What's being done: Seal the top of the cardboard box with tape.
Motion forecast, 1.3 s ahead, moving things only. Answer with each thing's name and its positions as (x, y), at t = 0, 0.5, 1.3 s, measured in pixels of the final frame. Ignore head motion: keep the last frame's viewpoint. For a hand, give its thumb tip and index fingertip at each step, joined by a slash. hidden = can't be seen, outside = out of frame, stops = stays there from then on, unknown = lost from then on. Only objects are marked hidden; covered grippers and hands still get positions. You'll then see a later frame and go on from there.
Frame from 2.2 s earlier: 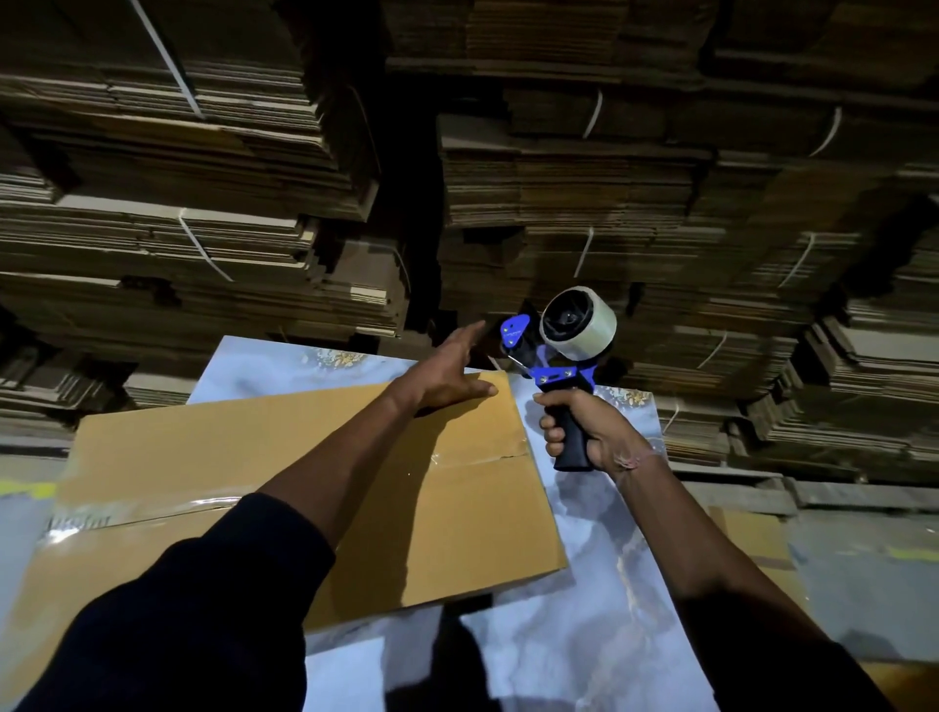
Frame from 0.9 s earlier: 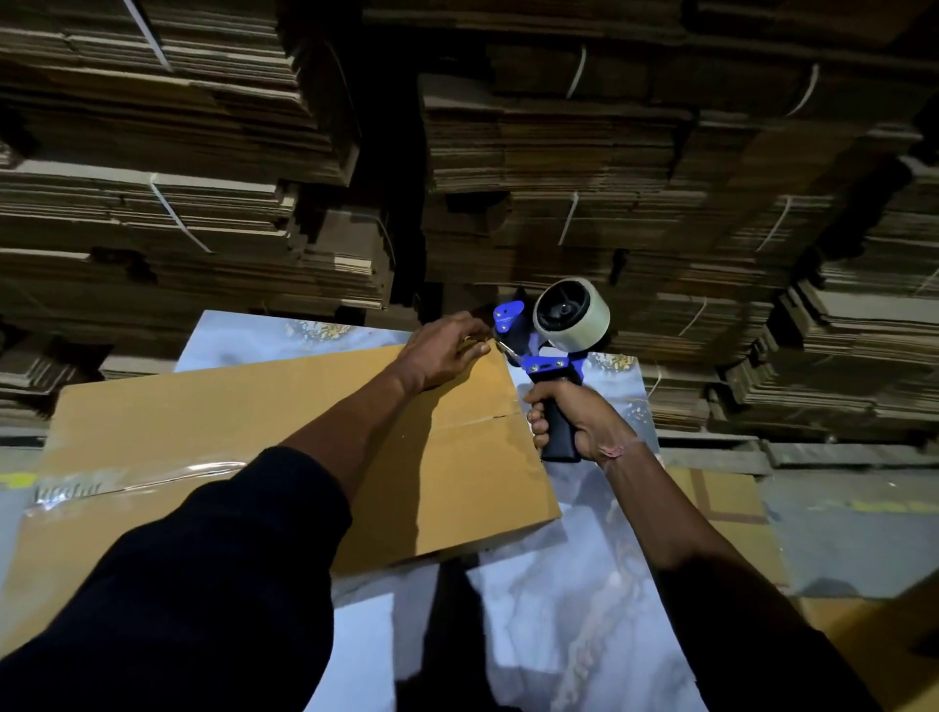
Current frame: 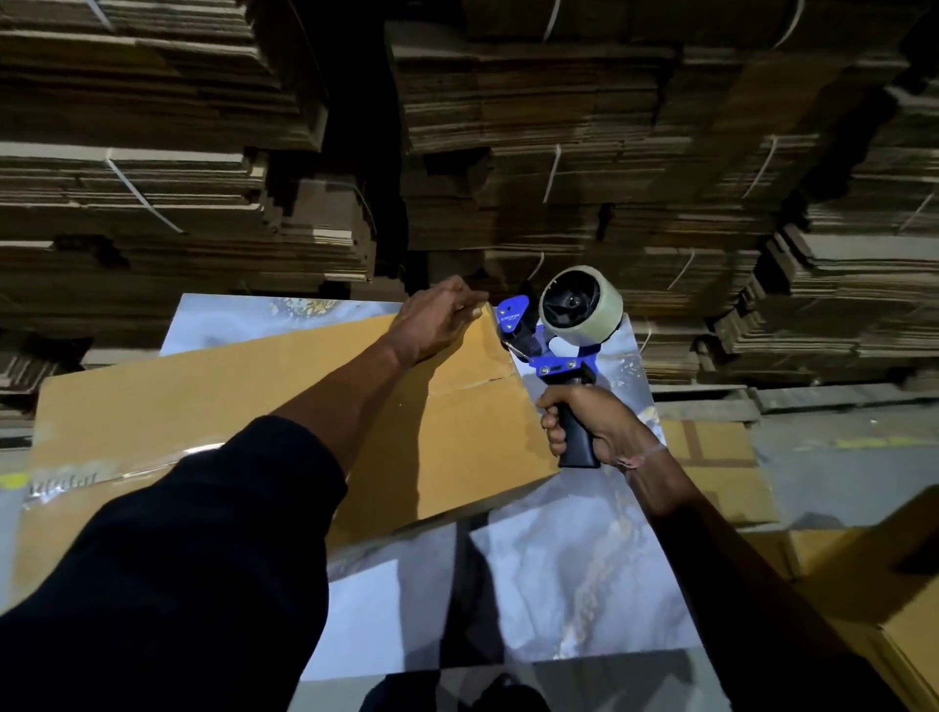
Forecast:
blue and black tape dispenser: (560, 355) (581, 397) (584, 397)
left hand: (477, 305)/(484, 289) (475, 307)/(485, 290) (506, 327)/(507, 329)
right hand: (537, 408)/(555, 412) (552, 454)/(576, 462) (551, 454)/(567, 459)

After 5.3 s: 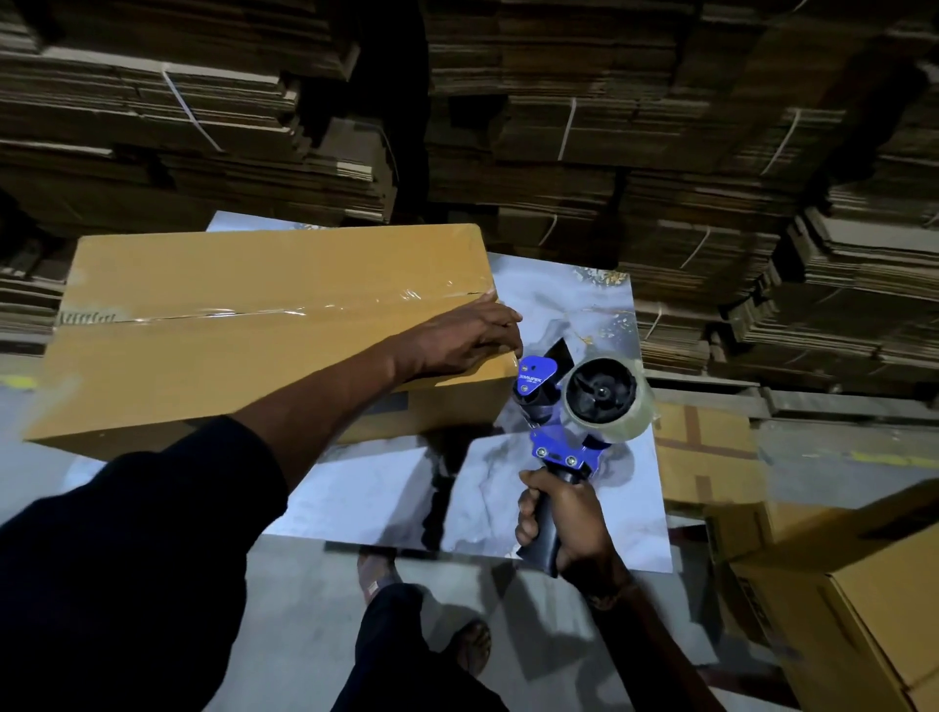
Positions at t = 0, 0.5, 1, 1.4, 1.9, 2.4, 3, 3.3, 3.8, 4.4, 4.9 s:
blue and black tape dispenser: (569, 432) (544, 444) (548, 450) (545, 442) (547, 432) (552, 482) (568, 437) (566, 437) (552, 438) (549, 430) (549, 430)
right hand: (519, 481)/(537, 500) (495, 478)/(506, 505) (505, 486)/(516, 510) (509, 480)/(521, 489) (548, 477)/(552, 475) (535, 523)/(551, 539) (537, 477)/(553, 490) (533, 469)/(546, 482) (555, 388)/(563, 386) (487, 274)/(483, 256) (487, 268)/(486, 241)

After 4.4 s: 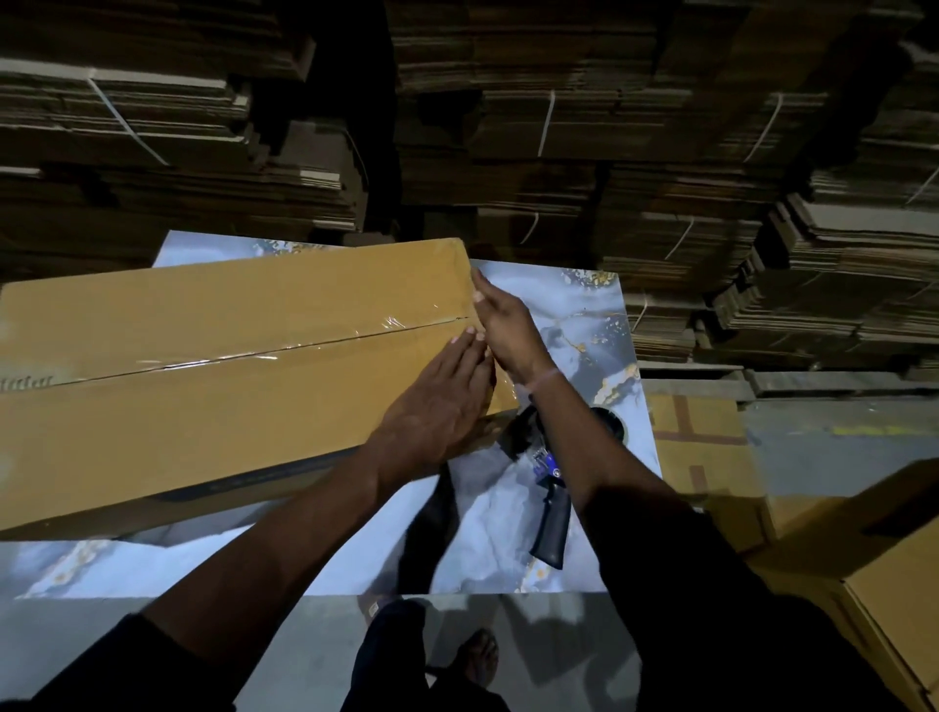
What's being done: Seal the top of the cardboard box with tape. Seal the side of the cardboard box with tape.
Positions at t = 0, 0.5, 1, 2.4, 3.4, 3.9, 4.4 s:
brown cardboard box: (252, 374) (252, 379) (248, 385) (364, 342) (382, 340) (385, 359) (383, 356)
blue and black tape dispenser: (549, 467) (549, 467) (549, 467) (549, 467) (549, 467) (567, 467) (575, 460)
left hand: (490, 406)/(480, 347) (501, 419)/(474, 366) (486, 423)/(474, 359) (365, 289)/(329, 247) (326, 376)/(299, 324) (284, 410)/(279, 369) (285, 409)/(277, 371)
right hand: (477, 296)/(470, 274) (476, 289)/(472, 258) (508, 381)/(501, 350) (485, 279)/(497, 244) (464, 359)/(467, 321) (541, 503)/(555, 519) (543, 486)/(549, 491)

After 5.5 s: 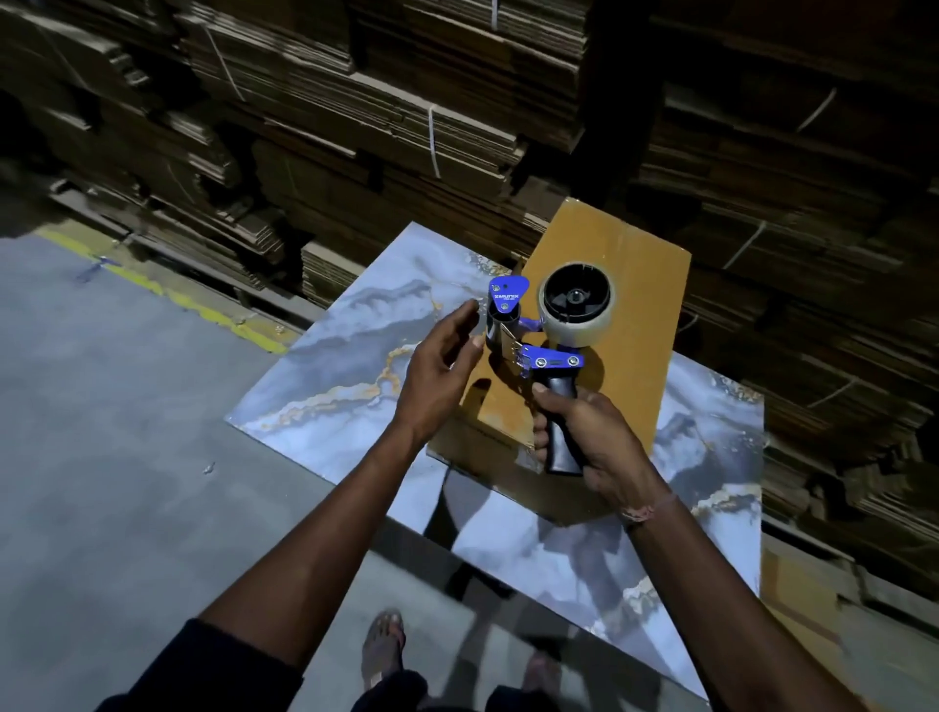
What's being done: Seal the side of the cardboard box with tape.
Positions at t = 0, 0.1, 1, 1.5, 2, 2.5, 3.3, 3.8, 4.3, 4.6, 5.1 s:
blue and black tape dispenser: (552, 346) (546, 346) (533, 345) (526, 347) (518, 353) (514, 363) (488, 383) (486, 391) (487, 392) (483, 392) (502, 398)
left hand: (478, 341)/(472, 306) (480, 336)/(476, 306) (467, 350)/(460, 344) (465, 367)/(458, 363) (454, 373)/(449, 367) (437, 372)/(448, 377) (431, 406)/(436, 373) (429, 409)/(423, 378) (439, 410)/(437, 398) (438, 409)/(439, 382) (445, 409)/(452, 386)
right hand: (530, 392)/(533, 403) (524, 390)/(526, 399) (520, 393)/(523, 401) (524, 394)/(522, 392) (519, 399)/(521, 400) (528, 415)/(526, 400) (523, 433)/(524, 417) (526, 440)/(525, 423) (524, 440)/(522, 418) (523, 438)/(533, 444) (531, 442)/(544, 456)

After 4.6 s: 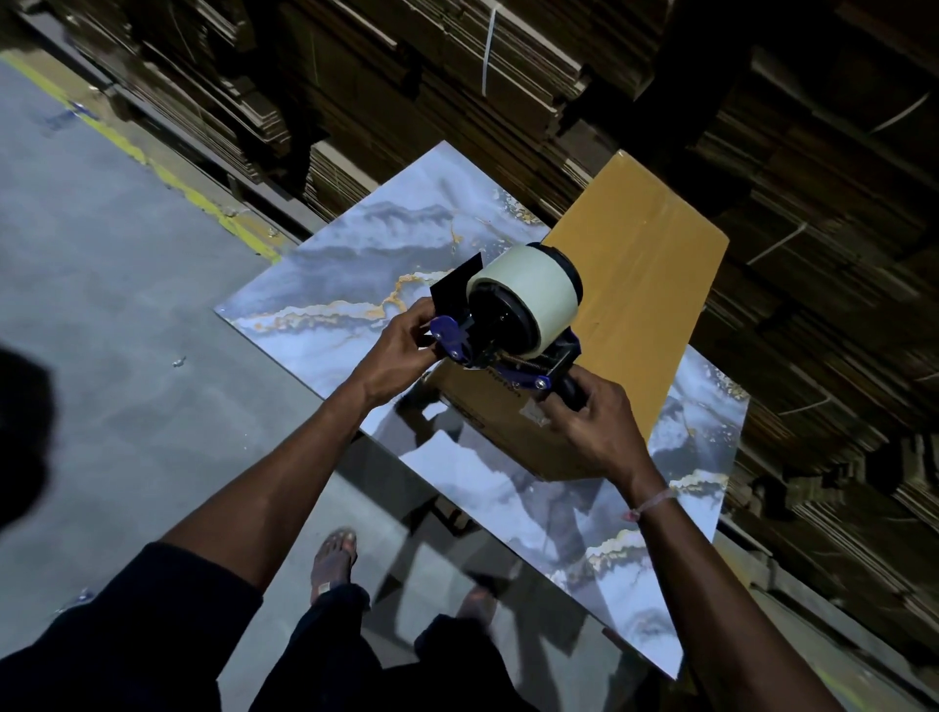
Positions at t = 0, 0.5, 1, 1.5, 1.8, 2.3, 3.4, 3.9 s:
blue and black tape dispenser: (516, 332) (531, 340) (530, 337) (537, 341) (569, 366) (570, 368) (621, 408) (621, 405)
left hand: (454, 343)/(460, 315) (462, 344)/(476, 321) (456, 350)/(471, 348) (460, 345)/(478, 345) (487, 348)/(478, 331) (472, 319)/(487, 304) (513, 309)/(521, 311) (507, 294)/(525, 314)
right hand: (542, 388)/(548, 395) (549, 393)/(557, 409) (559, 409)/(555, 402) (572, 410)/(576, 412) (602, 434)/(598, 428) (599, 433)/(593, 422) (653, 468)/(647, 456) (651, 465)/(641, 449)

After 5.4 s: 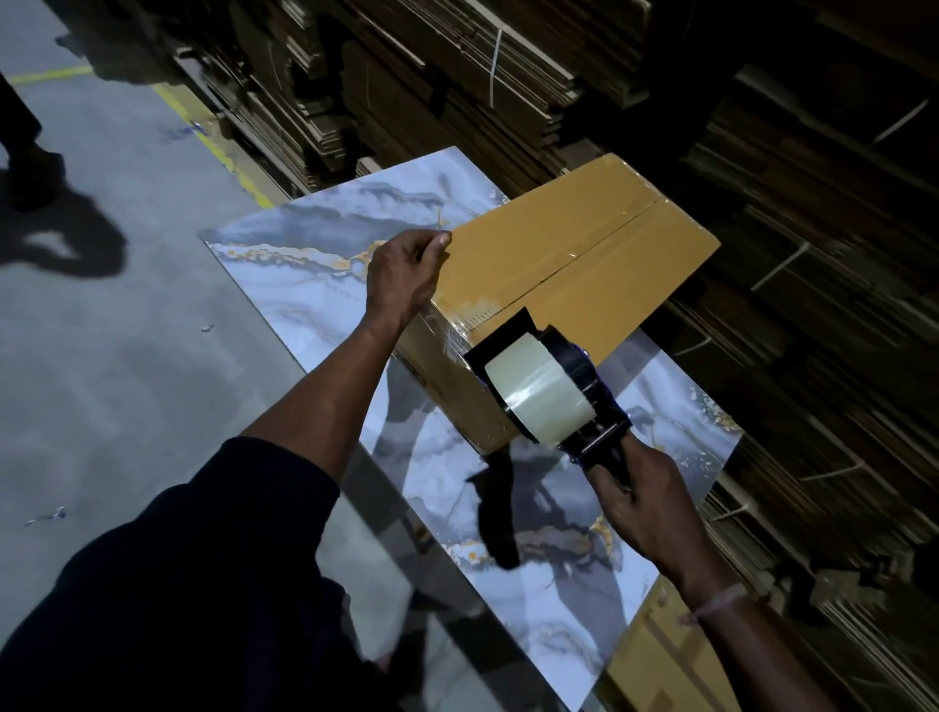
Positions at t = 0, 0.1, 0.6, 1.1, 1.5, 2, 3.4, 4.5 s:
brown cardboard box: (546, 289) (548, 289) (552, 275) (560, 268) (553, 272) (560, 280) (568, 288) (566, 285)
blue and black tape dispenser: (549, 399) (556, 394) (551, 363) (551, 366) (545, 362) (592, 432) (578, 452) (571, 451)
left hand: (444, 234)/(443, 241) (444, 235)/(443, 239) (449, 217)/(450, 217) (480, 234)/(473, 241) (504, 268)/(508, 263) (505, 271)/(508, 263) (548, 324)/(545, 284) (562, 331)/(556, 288)
right hand: (590, 461)/(591, 457) (589, 459)/(588, 456) (574, 434)/(577, 439) (571, 439)/(575, 444) (574, 434)/(576, 428) (618, 498)/(616, 490) (593, 503)/(640, 524) (602, 484)/(623, 489)

